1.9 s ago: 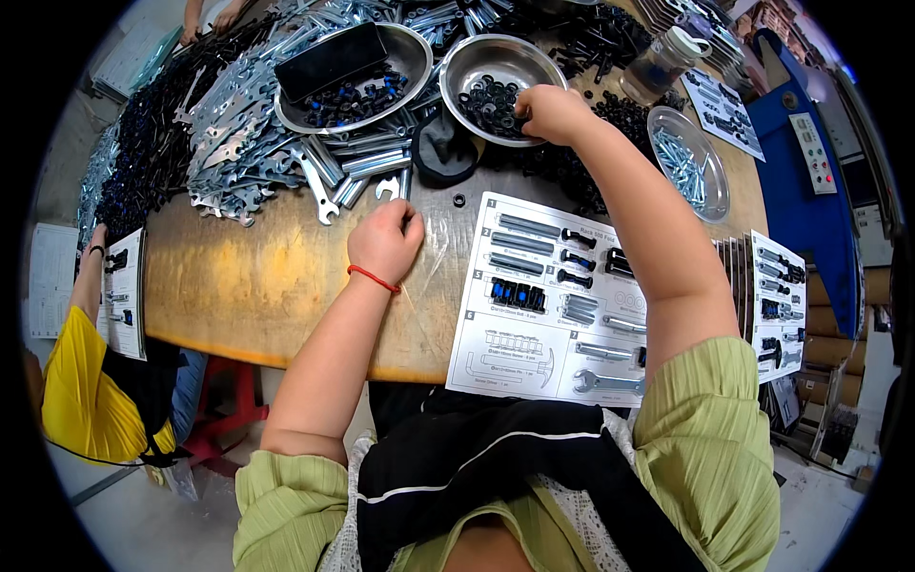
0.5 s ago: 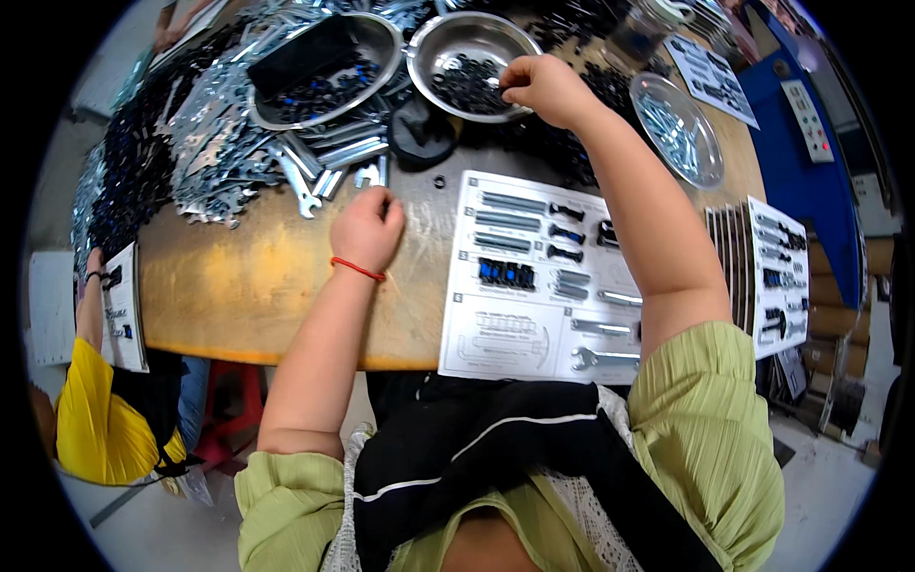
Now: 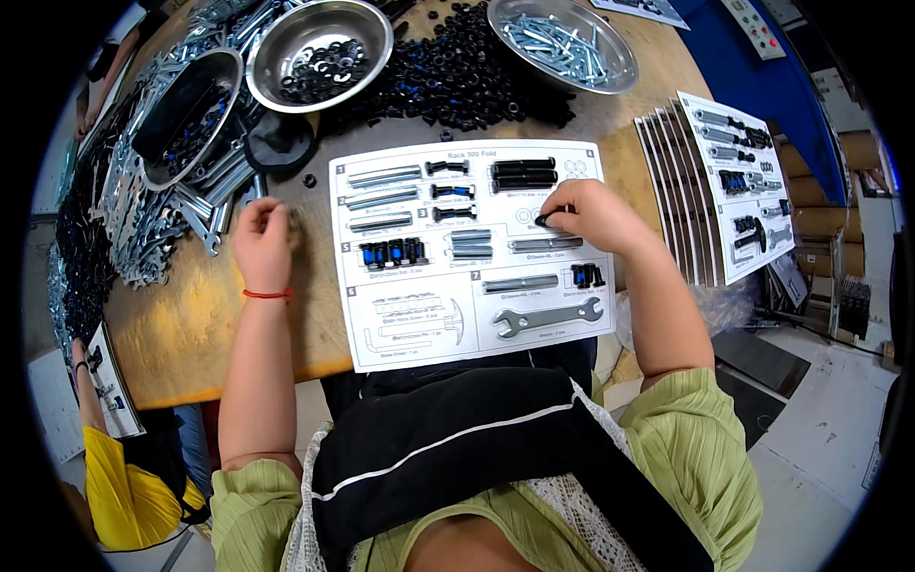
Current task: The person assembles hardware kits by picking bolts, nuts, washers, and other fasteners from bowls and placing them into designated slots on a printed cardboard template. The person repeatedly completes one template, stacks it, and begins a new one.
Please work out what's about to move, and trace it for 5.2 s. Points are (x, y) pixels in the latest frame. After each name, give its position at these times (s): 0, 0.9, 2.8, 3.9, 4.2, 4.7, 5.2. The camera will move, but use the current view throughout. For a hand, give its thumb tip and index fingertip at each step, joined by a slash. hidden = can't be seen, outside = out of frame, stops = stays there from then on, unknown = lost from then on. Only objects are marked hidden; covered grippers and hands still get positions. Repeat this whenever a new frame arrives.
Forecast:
printed cardboard kit template: (472, 250) (472, 250) (470, 245) (466, 269) stops
set of four black washers: (543, 220) (547, 217) (539, 240) stops
left hand: (283, 207)/(284, 203) (528, 275)/(513, 224) (331, 273)/(331, 250) (422, 98)/(414, 89) (428, 146)/(424, 132) (420, 135)/(419, 123) (469, 164)/(466, 142)
right hand: (552, 224)/(545, 213) (549, 248)/(551, 228) (597, 241)/(598, 216) (447, 127)/(457, 120) (468, 154)/(465, 139) (484, 143)/(482, 130) (514, 123)/(516, 105)

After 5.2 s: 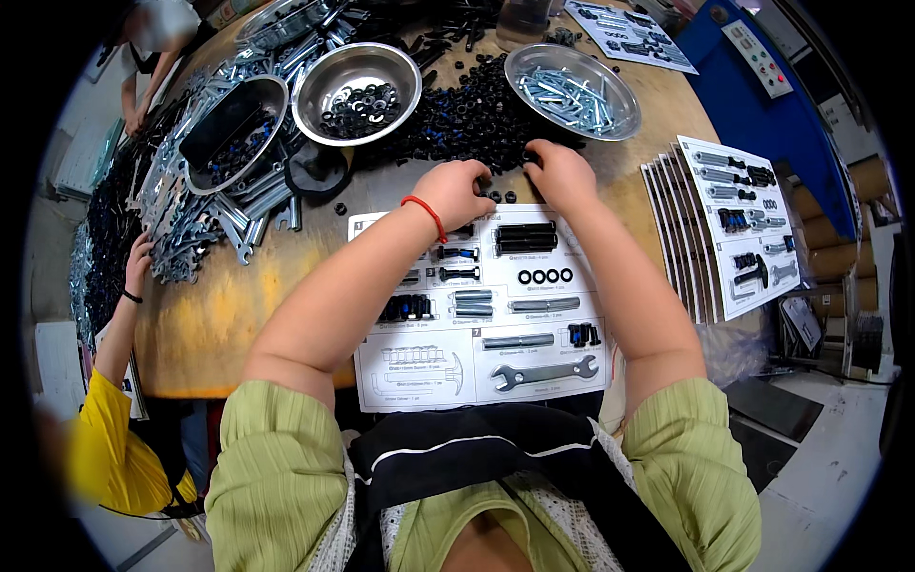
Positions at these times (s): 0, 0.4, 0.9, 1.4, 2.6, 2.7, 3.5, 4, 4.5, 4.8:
pair of black nuts: hidden (516, 183) (524, 185) (592, 239) (574, 229) stops
pair of black nuts: hidden (493, 190) (507, 186) (533, 195) (563, 231) stops
short black and blue screws: hidden hidden hidden hidden hidden hidden hidden (469, 192) (393, 287) (398, 361)
short black and blue screws: hidden hidden hidden hidden hidden hidden hidden (492, 191) (459, 268) (415, 356)
left hand: (484, 204)/(483, 183) (489, 201)/(490, 179) (505, 205)/(501, 184) (540, 211)/(524, 191) (382, 311)/(359, 286) (380, 317)/(362, 291) (412, 181)/(406, 177) (468, 192)/(465, 190) (392, 281)/(391, 273) (393, 354)/(395, 348)
right hand: (527, 167)/(530, 151) (518, 191)/(516, 177) (524, 200)/(520, 179) (585, 251)/(587, 228) (593, 273)/(606, 238) (591, 265)/(603, 231) (468, 193)/(477, 179) (496, 189)/(501, 180) (463, 273)/(467, 257) (425, 361)/(423, 351)

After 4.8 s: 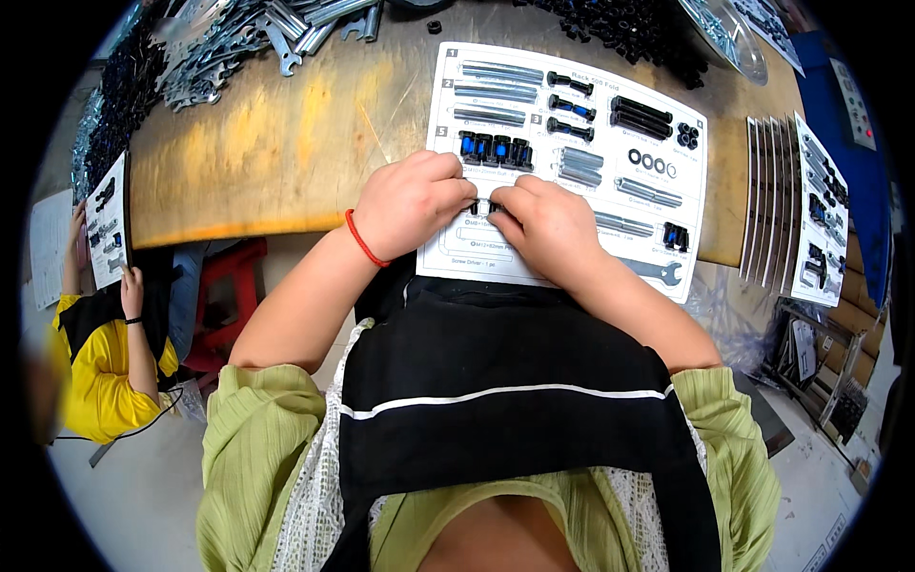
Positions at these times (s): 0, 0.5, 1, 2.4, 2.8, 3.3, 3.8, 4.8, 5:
short black and blue screws: hidden hidden hidden (565, 48) (508, 212) (516, 220) (504, 208) stops
short black and blue screws: hidden hidden hidden (604, 72) (519, 215) (528, 220) (519, 210) stops
left hand: (461, 201)/(468, 193) (478, 225)/(488, 193) (442, 172)/(437, 134) (567, 39)/(553, 36) (500, 204)/(500, 200) (506, 229)/(513, 214) (481, 218)/(478, 180) (408, 133)/(402, 123) (408, 132)/(402, 122)
right hand: (498, 219)/(500, 206) (506, 226)/(498, 195) (569, 158)/(570, 123) (601, 85)/(608, 75) (525, 227)/(527, 212) (533, 230)/(537, 221) (543, 222)/(555, 210) outside outside

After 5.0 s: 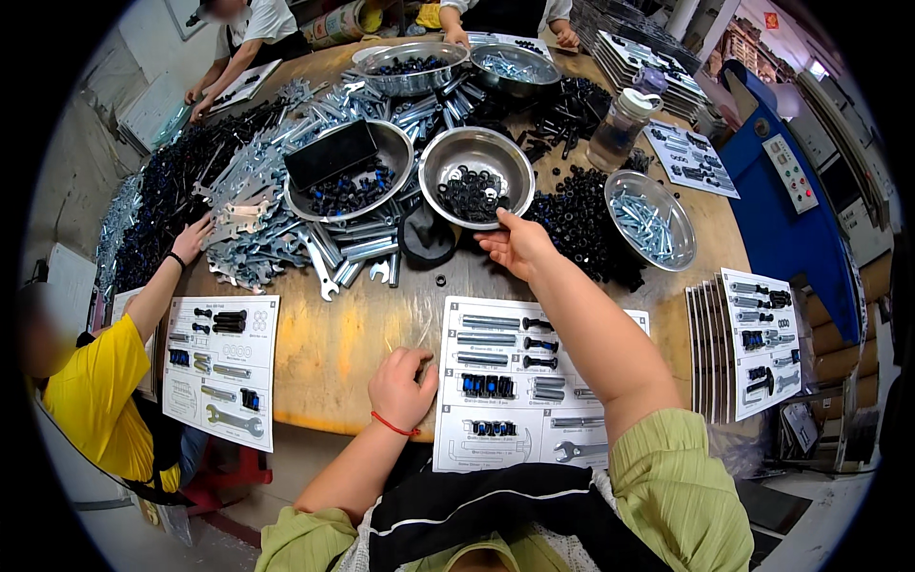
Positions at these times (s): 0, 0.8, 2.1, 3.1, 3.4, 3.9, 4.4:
steel bowl of black washers: (476, 177) (441, 277) (461, 297) (465, 287) (465, 295) (463, 293) (455, 294)
bunch of black T-handle tools: hidden hidden (486, 146) (511, 182) (506, 163) (499, 136) (493, 113)
left hand: (430, 369)/(426, 360) (390, 286)/(405, 284) (410, 301)/(427, 270) (426, 286)/(438, 246) (430, 295)/(443, 249) (428, 295)/(445, 255) (422, 309)/(440, 259)
right hand: (495, 213)/(484, 224) (502, 272)/(501, 290) (483, 161)/(491, 130) (516, 208)/(517, 187) (401, 199)/(405, 184) (363, 214)/(365, 205) (490, 128)/(500, 95)

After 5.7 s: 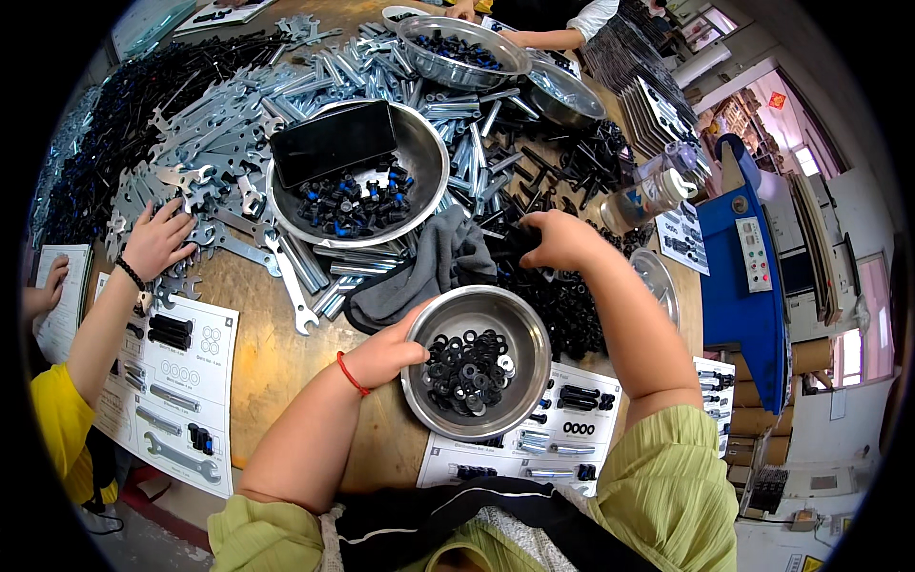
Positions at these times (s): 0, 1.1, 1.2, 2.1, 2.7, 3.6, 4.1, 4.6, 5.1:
steel bowl of black washers: (476, 362) (476, 370) (474, 371) (476, 376) (482, 367) (484, 370) (521, 207) (527, 214) (527, 214)
gray and yellow work gloves: (429, 267) (429, 267) (429, 267) (429, 267) (429, 267) (429, 267) (439, 286) (443, 273) (466, 257)
bunch of black T-handle tools: (523, 237) (485, 178) (478, 193) (505, 229) (538, 167) (517, 234) hidden hidden hidden
left hand: (425, 358)/(450, 303) (429, 359)/(456, 304) (428, 359)/(457, 304) (424, 354)/(451, 302) (421, 363)/(450, 308) (420, 339)/(441, 293) (416, 295)/(452, 293) (452, 346)/(453, 278) (420, 334)/(434, 297)
right hand: (529, 260)/(530, 222) (477, 199)/(484, 192) (475, 209)/(482, 195) (524, 222)/(512, 207) (537, 187)/(553, 178) (547, 280)/(545, 269) (567, 221)/(564, 221) (558, 272)/(563, 255) (539, 263)/(545, 255)

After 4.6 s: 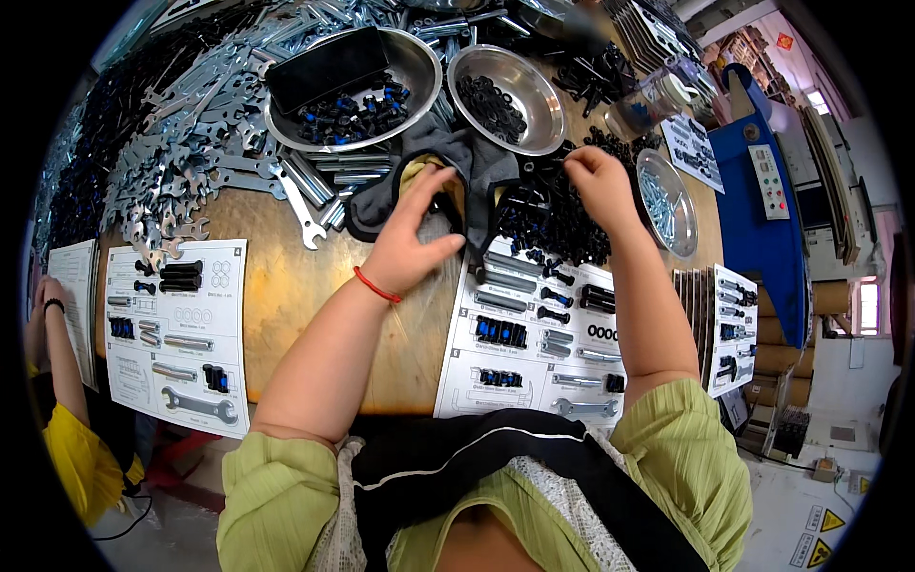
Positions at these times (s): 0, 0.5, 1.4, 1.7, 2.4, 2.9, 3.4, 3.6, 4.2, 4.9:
steel bowl of black washers: (506, 100) (506, 100) (506, 100) (516, 100) (538, 100) (551, 101) (522, 114) (506, 127) (517, 135) (517, 135)
gray and yellow work gloves: (443, 174) (465, 158) (596, 109) stops
black T-handle tool: hidden hidden (524, 202) (568, 221) (491, 386) (487, 394) stops
left hand: (458, 241)/(452, 173) (424, 232)/(434, 190) (416, 213)/(428, 189) (406, 204)/(416, 182) (423, 295)/(431, 279) (497, 123)/(505, 96) (480, 135)/(478, 135) (469, 165)/(471, 163) (456, 334)/(428, 289) (446, 345)/(440, 310)
right hand: (561, 166)/(565, 153) (537, 148)/(543, 141) (535, 216)/(541, 201) (578, 245)/(586, 230) (515, 406)/(525, 396) (554, 400)/(562, 393) (595, 396)/(599, 395) (605, 377)/(608, 376) (620, 368)/(632, 349) (628, 361)/(637, 344)

